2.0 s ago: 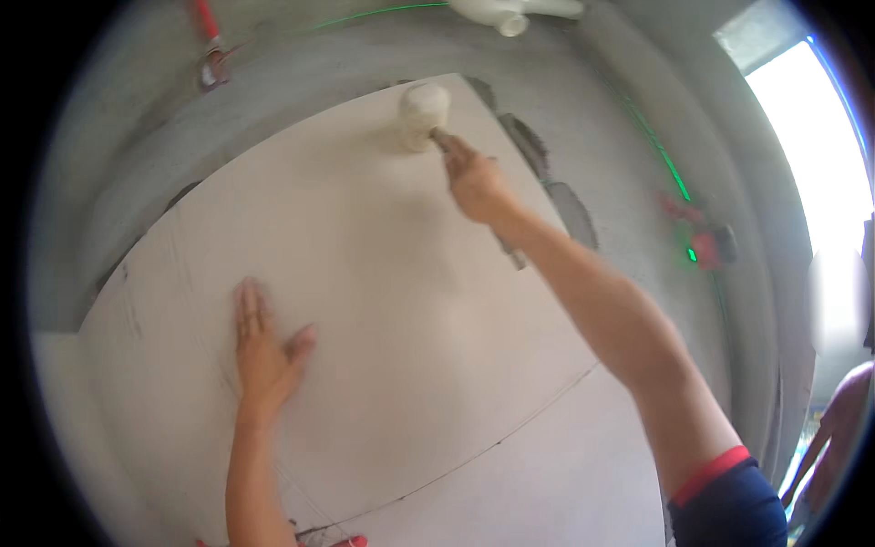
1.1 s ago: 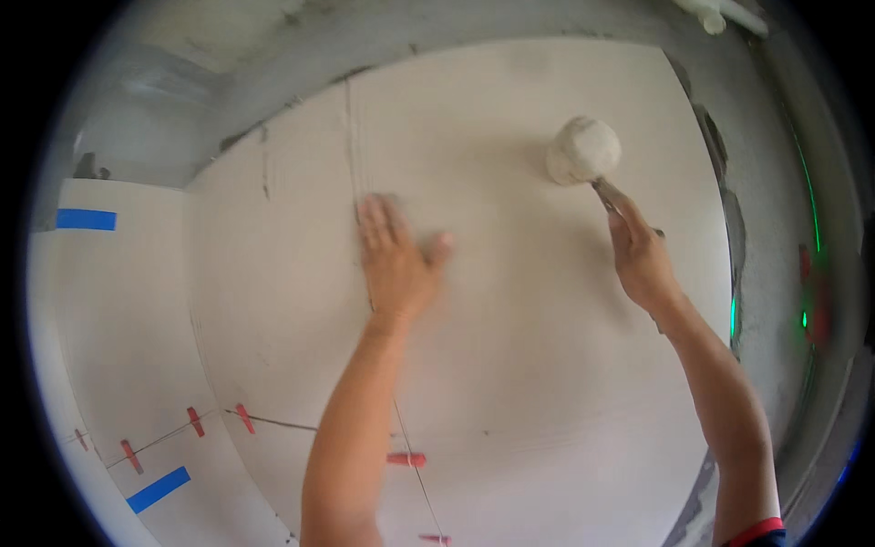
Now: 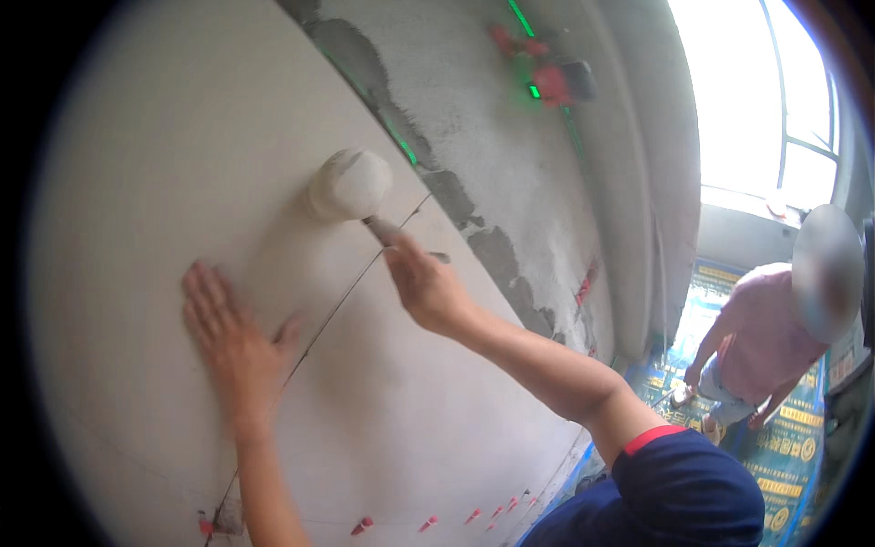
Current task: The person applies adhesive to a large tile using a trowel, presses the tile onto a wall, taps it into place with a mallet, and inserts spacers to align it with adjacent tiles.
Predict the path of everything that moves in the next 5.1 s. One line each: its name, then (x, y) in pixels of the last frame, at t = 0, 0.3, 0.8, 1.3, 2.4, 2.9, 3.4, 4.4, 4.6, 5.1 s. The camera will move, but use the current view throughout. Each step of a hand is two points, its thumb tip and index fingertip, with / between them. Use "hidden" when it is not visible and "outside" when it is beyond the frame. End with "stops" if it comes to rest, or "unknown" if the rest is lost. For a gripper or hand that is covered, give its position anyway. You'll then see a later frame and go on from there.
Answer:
white rubber mallet: (361, 202) (376, 218) (316, 313) (229, 373) (448, 439) hidden hidden outside (195, 16) (339, 243)
left hand: (275, 305)/(204, 267) (304, 360)/(237, 310) (338, 408)/(275, 417) (341, 408)/(271, 415) (133, 280)/(78, 265) (194, 59)/(157, 35) (209, 39)/(172, 21) (145, 105)/(120, 76) (138, 106)/(118, 79) (182, 165)/(154, 131)
right hand: (393, 255)/(387, 228) (413, 277)/(410, 254) (355, 336)/(347, 331) (279, 378)/(243, 369) (478, 454)/(464, 437) unknown

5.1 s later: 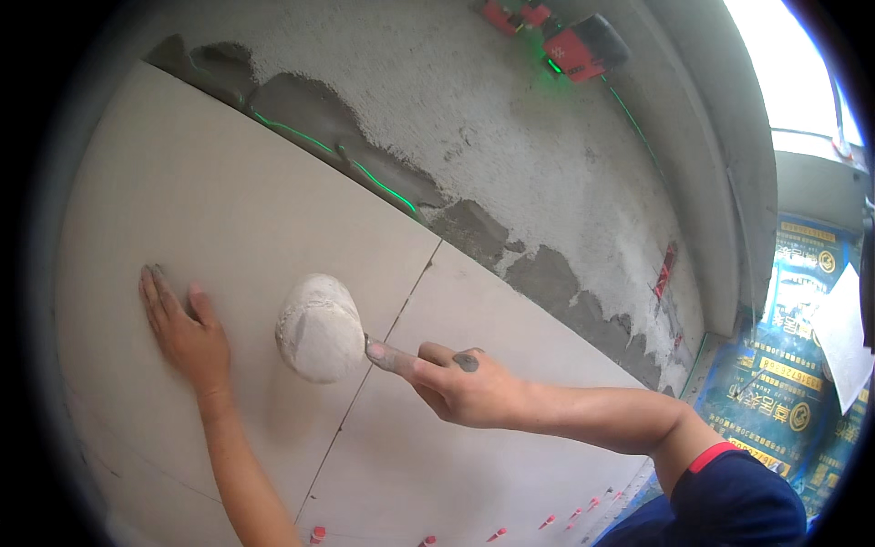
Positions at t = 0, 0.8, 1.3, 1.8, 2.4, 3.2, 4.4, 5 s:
white rubber mallet: (339, 336) (300, 302) (109, 383) (84, 451) (86, 454) hidden (95, 463) (105, 469)
left hand: (188, 288)/(152, 268) (168, 420)/(135, 435) (163, 427)/(132, 432) (144, 438)/(129, 429) (143, 437)/(126, 426) (147, 425)/(119, 425) (159, 448)/(142, 438) (167, 459)/(144, 446)
right hand: (414, 383)/(372, 350) (363, 329)/(337, 309) (144, 390)/(130, 375) (104, 446)/(90, 447) (100, 443)/(90, 436) (118, 497)/(111, 496) (108, 454)/(102, 449) (116, 461)/(110, 455)

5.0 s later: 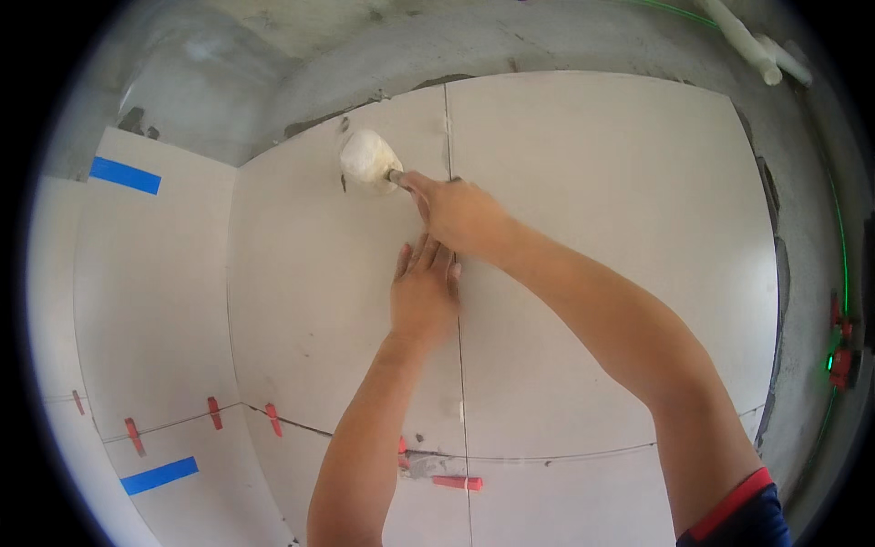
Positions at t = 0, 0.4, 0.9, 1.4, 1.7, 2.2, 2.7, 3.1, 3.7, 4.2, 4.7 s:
white rubber mallet: (380, 168) (575, 146) (668, 276) outside outside outside hidden hidden hidden hidden hidden
left hand: (453, 271)/(448, 234) (453, 206)/(446, 177) (441, 222)/(437, 198) unknown
right hand: (416, 191)/(405, 178) (609, 192)/(589, 168) (679, 344)/(672, 310) unknown

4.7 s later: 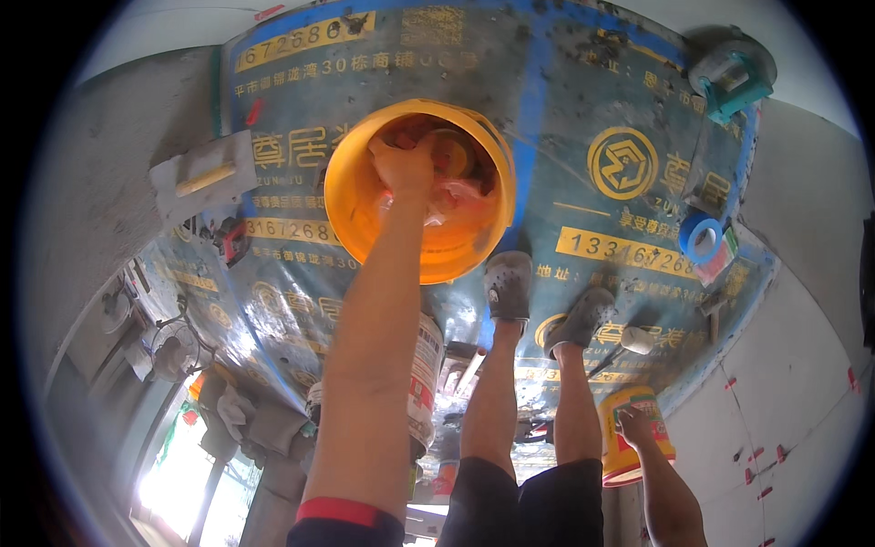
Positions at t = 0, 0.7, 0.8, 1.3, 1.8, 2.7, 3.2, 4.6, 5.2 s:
bunch of red leveling wedges: (407, 142) (391, 192) (374, 205) (493, 470) outside hidden hidden hidden hidden
left hand: (436, 137)/(392, 129) (388, 170)/(400, 159) (369, 181)/(386, 168) (522, 458)/(531, 443) outside unknown
right hand: (621, 411)/(615, 411) (618, 400)/(615, 405) (611, 400)/(608, 404) (547, 445)/(527, 436) outside/(580, 540) unknown

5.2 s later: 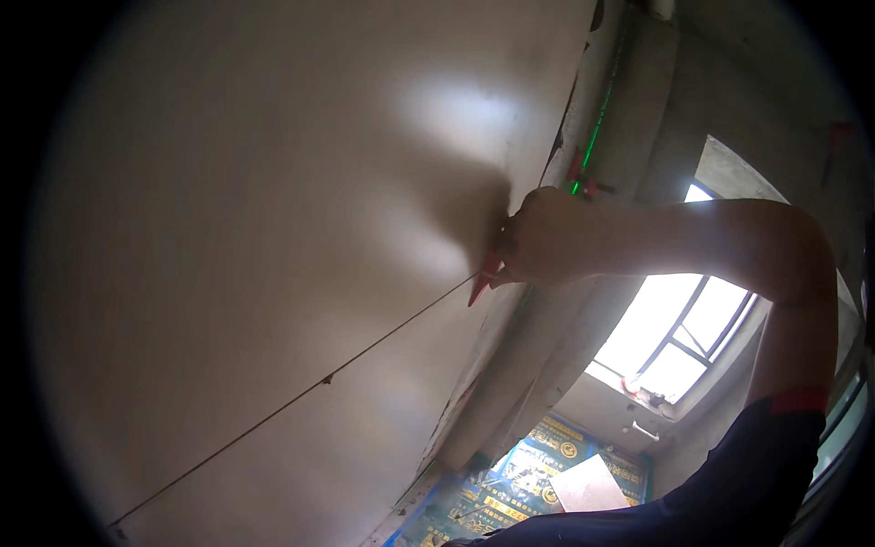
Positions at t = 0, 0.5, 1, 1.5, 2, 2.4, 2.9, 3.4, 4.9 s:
right hand: (505, 272)/(518, 261) (443, 480)/(427, 439) outside unknown

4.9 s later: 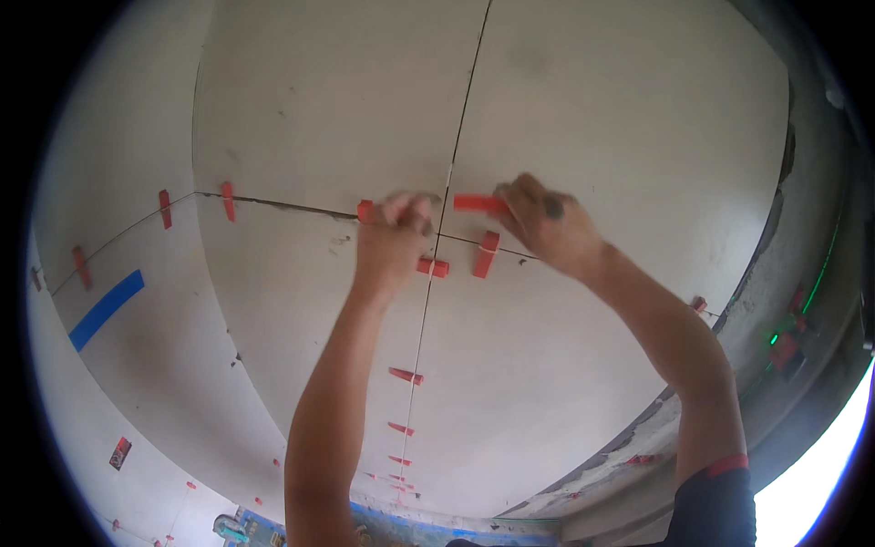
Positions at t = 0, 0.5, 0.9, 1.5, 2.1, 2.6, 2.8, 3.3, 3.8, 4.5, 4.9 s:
bunch of red leveling wedges: (410, 215) (416, 200) (432, 196) (456, 191) hidden hidden hidden (412, 197) (522, 194) hidden hidden
red leveling wedge: (481, 204) (456, 175) (463, 177) (427, 172) (445, 173) stops
left hand: (425, 207)/(431, 209) (439, 203)/(429, 175) (500, 206)/(457, 173) (467, 193)/(448, 185) (417, 218)/(410, 189) (416, 221)/(424, 188) (420, 224)/(423, 187) (428, 205)/(406, 190) (526, 125)/(542, 145) (523, 3)/outside outside
right hand: (500, 216)/(512, 203) (472, 189)/(482, 179) (493, 185)/(476, 167) (468, 186)/(449, 169) (535, 263)/(538, 237) (570, 303)/(575, 283) (559, 307)/(564, 287) (539, 307)/(542, 282) (533, 224)/(551, 190) outside outside

